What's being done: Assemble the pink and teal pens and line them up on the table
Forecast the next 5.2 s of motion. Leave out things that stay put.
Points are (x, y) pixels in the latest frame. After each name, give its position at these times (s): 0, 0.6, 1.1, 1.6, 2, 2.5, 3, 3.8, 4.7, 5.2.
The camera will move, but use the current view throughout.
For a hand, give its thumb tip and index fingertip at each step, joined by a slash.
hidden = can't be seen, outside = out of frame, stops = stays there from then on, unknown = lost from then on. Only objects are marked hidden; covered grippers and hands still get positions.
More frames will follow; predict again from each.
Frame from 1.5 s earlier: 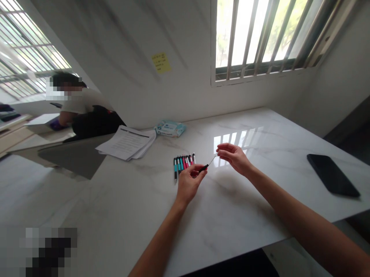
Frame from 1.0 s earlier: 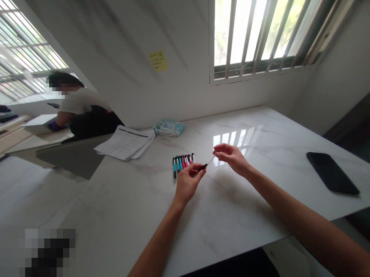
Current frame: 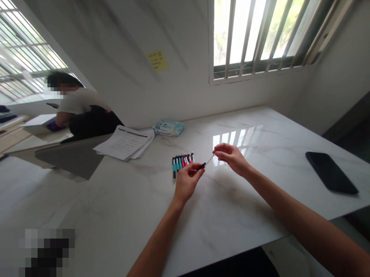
black pen grip: (202, 166) (204, 168) (209, 160) (216, 153) (214, 156) (210, 162) (207, 167) stops
left hand: (205, 169)/(204, 167) (209, 171)/(208, 169) (210, 172)/(208, 170) (195, 166)/(196, 165) (196, 167)/(198, 166) (201, 168)/(201, 168) (203, 171)/(204, 169) stops
right hand: (215, 153)/(215, 149) (207, 168)/(208, 167) (212, 160)/(209, 156) (218, 153)/(214, 151) (216, 157)/(213, 156) (213, 163)/(208, 161) (210, 166)/(212, 170) (207, 167)/(212, 173) (210, 170)/(208, 168) (210, 168)/(211, 170)

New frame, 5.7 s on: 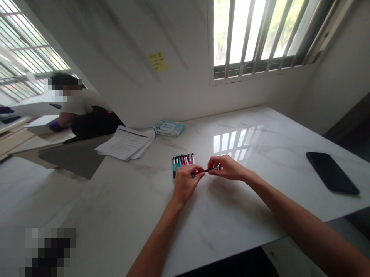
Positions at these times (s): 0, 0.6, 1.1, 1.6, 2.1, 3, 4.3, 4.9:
bunch of pink and teal pens: (183, 162) (183, 162) (183, 162) (183, 162) (183, 162) (183, 162) (177, 166) (180, 168)
left hand: (206, 173)/(205, 172) (205, 173)/(205, 172) (206, 172)/(206, 171) (206, 172)/(206, 171) (205, 173)/(205, 172) (181, 159)/(185, 156) (157, 162)/(160, 160) (164, 162)/(164, 160)
right hand: (209, 172)/(209, 170) (208, 168)/(211, 172) (208, 169)/(213, 173) (208, 167)/(212, 171) (209, 170)/(210, 169) (208, 171)/(208, 171) (174, 171)/(187, 155) (188, 173)/(186, 165)

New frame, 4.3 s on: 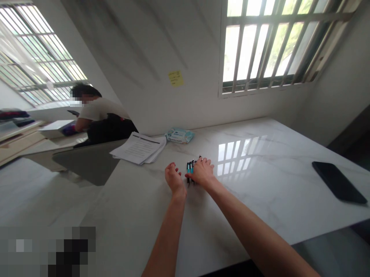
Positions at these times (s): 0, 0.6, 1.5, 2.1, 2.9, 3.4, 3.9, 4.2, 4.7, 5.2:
bunch of pink and teal pens: (194, 168) (196, 171) (246, 145) (249, 149) (250, 154) stops
pink pen: hidden hidden hidden hidden (219, 158) (199, 167) (205, 173) (202, 172) (184, 166) (189, 163)
black pen grip: hidden hidden hidden hidden (217, 151) (203, 163) (210, 170) (208, 168) (184, 155) (197, 156)
small metal pen tip: hidden hidden hidden hidden hidden (207, 161) (213, 169) (211, 166) (203, 168) (200, 163)
left hand: (174, 165)/(175, 164) (180, 165)/(179, 164) (198, 166)/(197, 165) (208, 170)/(209, 169) (201, 159)/(206, 163) (205, 166)/(207, 164) (210, 172)/(212, 176) (206, 167)/(208, 174) (185, 159)/(185, 160) (194, 161)/(195, 159)
right hand: (188, 175)/(199, 160) (201, 177)/(199, 169) (245, 153)/(244, 146) (249, 150)/(250, 149) (218, 158)/(213, 156) (212, 163)/(216, 174) (211, 165)/(216, 173) (211, 164)/(211, 164) (205, 167)/(202, 167) (205, 169)/(207, 169)

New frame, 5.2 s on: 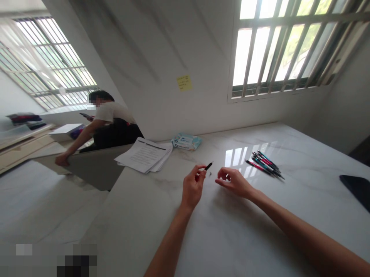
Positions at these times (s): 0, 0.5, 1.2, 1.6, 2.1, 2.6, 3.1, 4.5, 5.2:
pink pen: (200, 173) (215, 181) (216, 180) (216, 180) (215, 180) (220, 180) (225, 185) (200, 176) (202, 177)
black pen grip: (209, 165) (222, 178) (223, 177) (223, 176) (223, 173) (227, 171) (237, 163) (215, 175) (215, 175)
thin pen refill: hidden hidden hidden hidden hidden hidden (229, 173) (199, 161) (201, 162)
left hand: (206, 171)/(207, 168) (221, 180)/(219, 184) (221, 178)/(218, 183) (221, 179)/(219, 183) (220, 178)/(218, 182) (224, 177)/(222, 181) (227, 179)/(227, 182) (201, 167)/(201, 170) (204, 169)/(204, 171)
right hand: (217, 179)/(219, 179) (221, 174)/(229, 180) (225, 174)/(221, 167) (224, 175)/(221, 168) (225, 174)/(222, 165) (227, 173)/(224, 163) (239, 164)/(236, 154) (216, 181)/(210, 165) (216, 180)/(212, 167)

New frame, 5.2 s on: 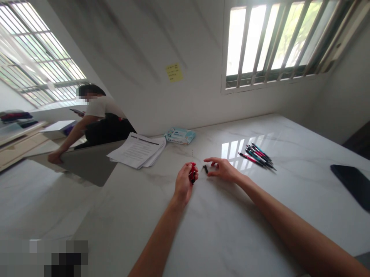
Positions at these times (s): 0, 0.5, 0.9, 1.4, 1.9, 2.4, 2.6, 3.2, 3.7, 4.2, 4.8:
pink pen: (193, 172) (194, 173) (194, 172) (195, 173) (201, 176) (193, 169) (192, 168) (193, 172) (192, 175) (197, 174) (200, 173)
thin pen refill: (191, 158) (194, 158) (194, 158) (196, 158) (207, 162) (206, 169) (206, 172) (212, 171) (214, 172) (213, 173) (212, 176)
left hand: (194, 164)/(194, 166) (196, 164)/(197, 166) (196, 164)/(197, 166) (198, 165)/(198, 167) (207, 168)/(207, 174) (204, 167)/(203, 167) (202, 166)/(202, 166) (200, 172)/(200, 173) (196, 174)/(198, 172) (200, 173)/(203, 173) (202, 173)/(205, 171)
right hand: (208, 175)/(204, 162) (211, 167)/(207, 165) (211, 168)/(205, 167) (210, 168)/(206, 167) (204, 165)/(203, 166) (203, 166)/(202, 170) (202, 171)/(202, 174) (212, 167)/(211, 161) (215, 169)/(214, 169) (218, 173)/(215, 175) (214, 175)/(213, 175)

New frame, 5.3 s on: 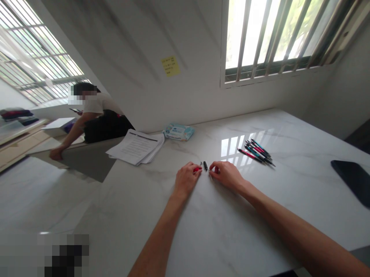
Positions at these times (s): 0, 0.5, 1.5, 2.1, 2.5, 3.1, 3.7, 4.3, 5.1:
pink pen: (197, 169) (194, 168) (201, 166) (201, 164) (200, 162) (205, 159) (212, 155) (214, 167) (210, 168)
left hand: (201, 170)/(202, 170) (199, 168)/(199, 163) (199, 158)/(206, 158) (205, 162)/(204, 157) (197, 158)/(195, 156) (203, 162)/(200, 161) (206, 166)/(203, 165) (203, 175)/(208, 174) (203, 174)/(206, 176)
right hand: (211, 172)/(210, 171) (211, 172)/(208, 170) (202, 175)/(206, 172) (202, 175)/(205, 169) (205, 168)/(206, 166) (213, 155)/(213, 157) (217, 155)/(218, 156) (217, 171)/(218, 169) (214, 172)/(211, 172)

